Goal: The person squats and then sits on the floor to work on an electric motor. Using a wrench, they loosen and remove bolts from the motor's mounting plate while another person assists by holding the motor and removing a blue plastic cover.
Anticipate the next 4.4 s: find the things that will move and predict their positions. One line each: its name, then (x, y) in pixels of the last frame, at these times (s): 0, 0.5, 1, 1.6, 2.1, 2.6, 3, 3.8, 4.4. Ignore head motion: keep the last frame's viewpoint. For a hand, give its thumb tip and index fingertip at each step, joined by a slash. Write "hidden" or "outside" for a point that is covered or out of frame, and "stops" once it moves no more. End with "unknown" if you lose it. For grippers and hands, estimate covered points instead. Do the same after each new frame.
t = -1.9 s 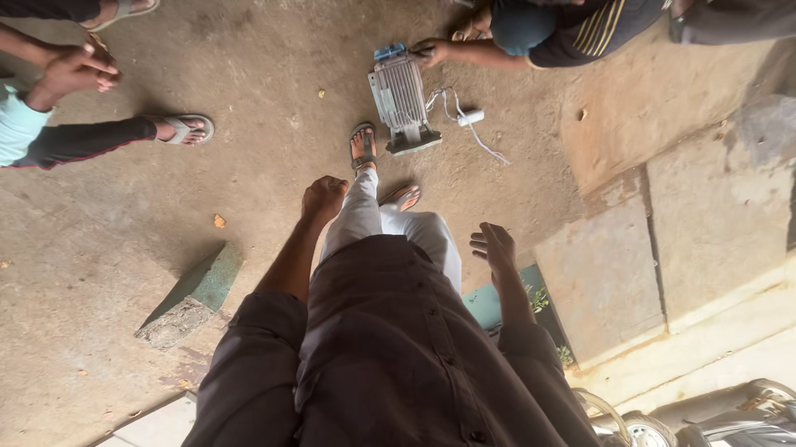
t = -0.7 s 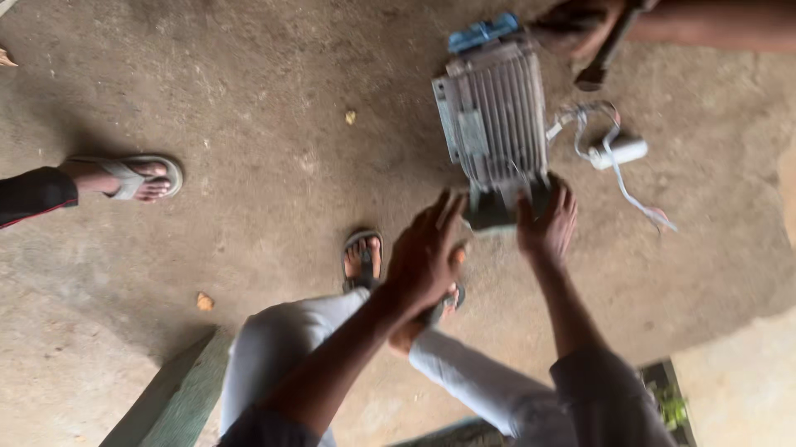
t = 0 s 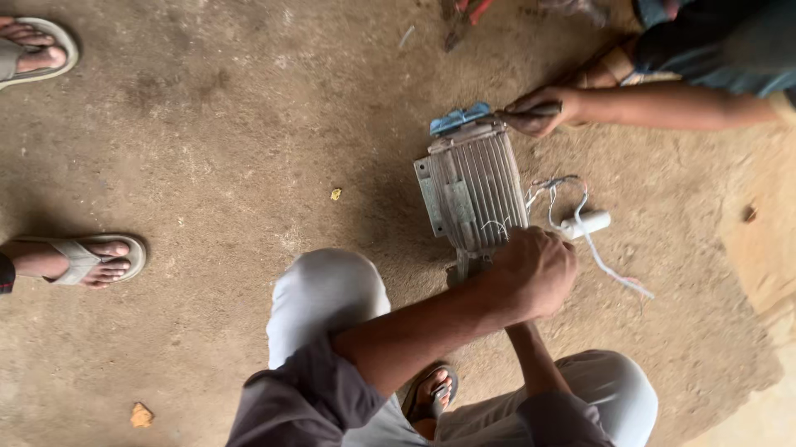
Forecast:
steel ring wrench: hidden hidden hidden hidden hidden hidden hidden (509, 151) (513, 171)
left hand: (539, 284)/(528, 274) (539, 294)/(531, 278) (546, 292)/(538, 278) (539, 292)/(534, 276) (543, 283)/(522, 279) (521, 254)/(520, 235) (490, 232)/(503, 192) (470, 242)/(497, 205) (454, 232)/(497, 203)
right hand: (497, 255)/(495, 254) (502, 258)/(489, 261) (504, 261)/(493, 261) (502, 257)/(493, 257) (499, 248)/(492, 251) (510, 245)/(520, 246) (567, 170)/(563, 162) (521, 157)/(518, 150) (522, 166)/(520, 162)

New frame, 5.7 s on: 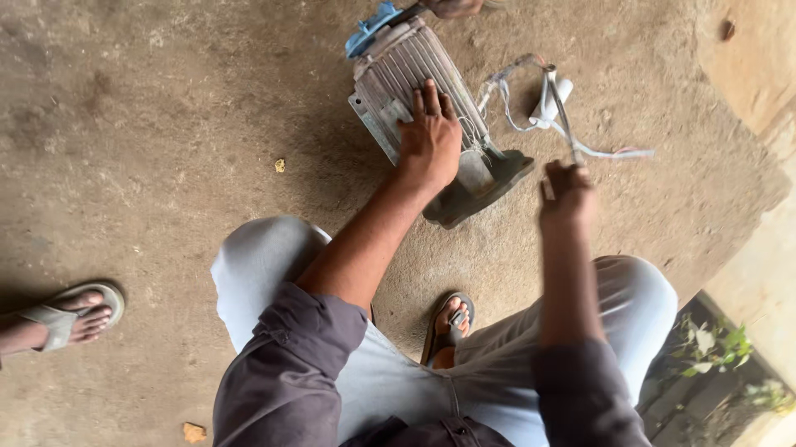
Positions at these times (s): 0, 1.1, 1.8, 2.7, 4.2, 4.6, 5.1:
grey ribbed electric motor: (420, 106) (430, 130) (421, 135) (424, 133) stops
steel ring wrench: (568, 134) (606, 121) (451, 228) (455, 225) (453, 223) (437, 223) (440, 238)
left hand: (440, 137)/(440, 89) (519, 190)/(508, 152) (459, 148)/(448, 100) (462, 156)/(460, 91) stops
right hand: (572, 168)/(563, 155) (598, 142)/(591, 140) (445, 229)/(435, 225) (464, 219)/(438, 216) (455, 216)/(437, 218) (449, 216)/(424, 217) (435, 229)/(446, 218)

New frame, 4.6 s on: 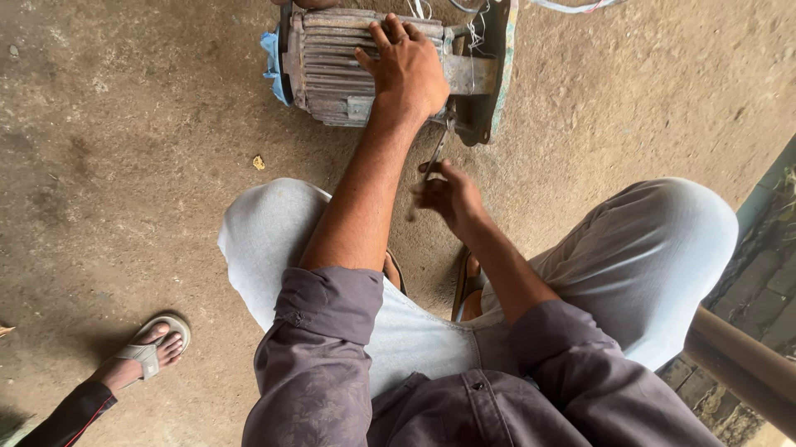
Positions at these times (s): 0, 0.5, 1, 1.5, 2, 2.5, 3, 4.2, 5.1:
steel ring wrench: (432, 166) (442, 181) (458, 150) (447, 142) (449, 163) (447, 151) (443, 139) (490, 152) hidden
left hand: (434, 80)/(403, 6) (434, 77)/(403, 6) (437, 79)/(401, 3) (433, 90)/(401, 6) (435, 73)/(401, 12) (423, 63)/(404, 3) (425, 73)/(406, 17) (443, 57)/(417, 28) (439, 55)/(419, 32)
right hand: (441, 155)/(416, 165) (432, 173)/(443, 158) (451, 139)/(438, 142) (434, 144)/(442, 132) (439, 149)/(437, 150) (425, 139)/(426, 153) (405, 139)/(416, 155) (473, 147)/(477, 164) (413, 149)/(422, 156)

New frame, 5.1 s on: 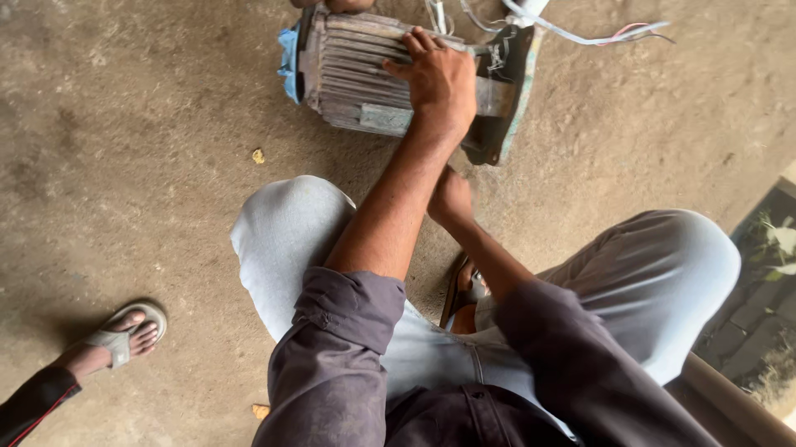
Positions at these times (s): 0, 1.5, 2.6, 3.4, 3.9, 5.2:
steel ring wrench: hidden (499, 164) (461, 191) (448, 167) (456, 184) hidden
left hand: (454, 75)/(437, 49) (464, 77)/(440, 50) (455, 78)/(441, 57) (454, 81)/(437, 60) (458, 78)/(442, 60) (468, 85)/(463, 96)
right hand: (417, 162)/(425, 170) (479, 167)/(483, 174) (453, 184)/(455, 186) (421, 161)/(433, 165) (442, 163)/(447, 160) (428, 148)/(433, 162)

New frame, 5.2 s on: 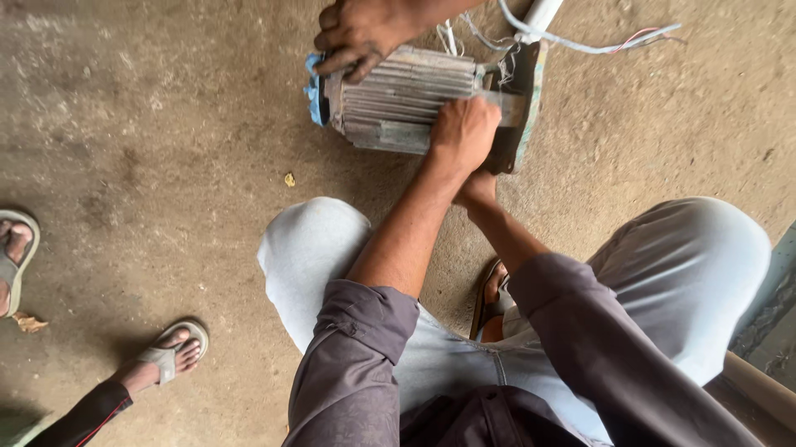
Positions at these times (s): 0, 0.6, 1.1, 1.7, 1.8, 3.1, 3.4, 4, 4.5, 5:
grey ribbed electric motor: (417, 102) (416, 100) (413, 105) (410, 104) (411, 102) (409, 100) (408, 98) (408, 98) (397, 78) (392, 52)
steel ring wrench: hidden (526, 186) (553, 75) (541, 79) (544, 77) (538, 70) (533, 65) (546, 60) (524, 60) (508, 57)
left hand: (484, 107)/(479, 117) (475, 122)/(469, 130) (472, 124)/(469, 131) (464, 138)/(466, 135) (465, 138)/(468, 134) (465, 141)/(466, 140) (463, 139)/(465, 140) (463, 141)/(463, 144) (451, 145)/(439, 145) (404, 125)/(400, 133)
right hand: (449, 169)/(455, 182) (514, 188)/(511, 191) (535, 91)/(531, 95) (526, 99)/(526, 94) (526, 97)/(528, 91) (528, 82)/(529, 85) (522, 81)/(524, 87) (535, 72)/(534, 88) (518, 77)/(519, 79) (502, 73)/(503, 71)

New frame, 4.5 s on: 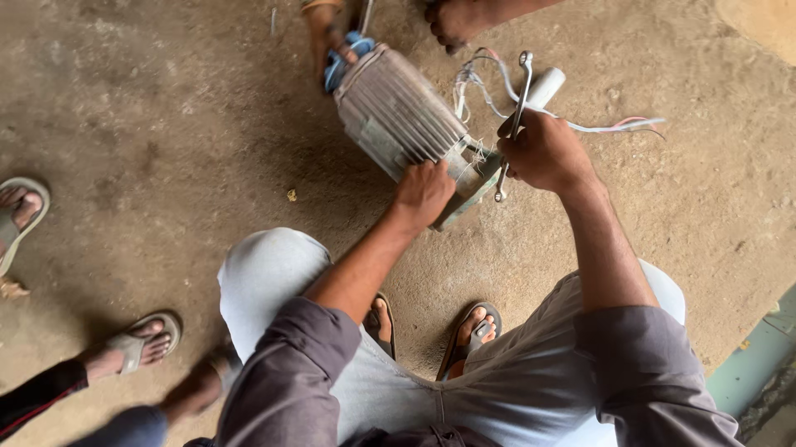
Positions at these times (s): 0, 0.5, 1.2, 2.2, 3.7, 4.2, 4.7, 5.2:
grey ribbed electric motor: (405, 124) (405, 102) (401, 103) (403, 108) (407, 115) stops
steel ring wrench: (514, 127) (500, 122) (487, 118) (494, 144) (511, 127) stops
left hand: (446, 190)/(434, 189) (406, 166)/(401, 172) (408, 176)/(401, 183) (406, 176)/(406, 183) (414, 188)/(402, 192) (416, 184)/(409, 190) (415, 186)/(414, 190) (417, 190)/(392, 188)
right hand: (507, 139)/(509, 142) (494, 134)/(495, 133) (485, 131)/(490, 128) (495, 150)/(495, 136) (514, 103)/(509, 129) (509, 107)/(503, 129) (513, 106)/(505, 126) (518, 104)/(510, 124)

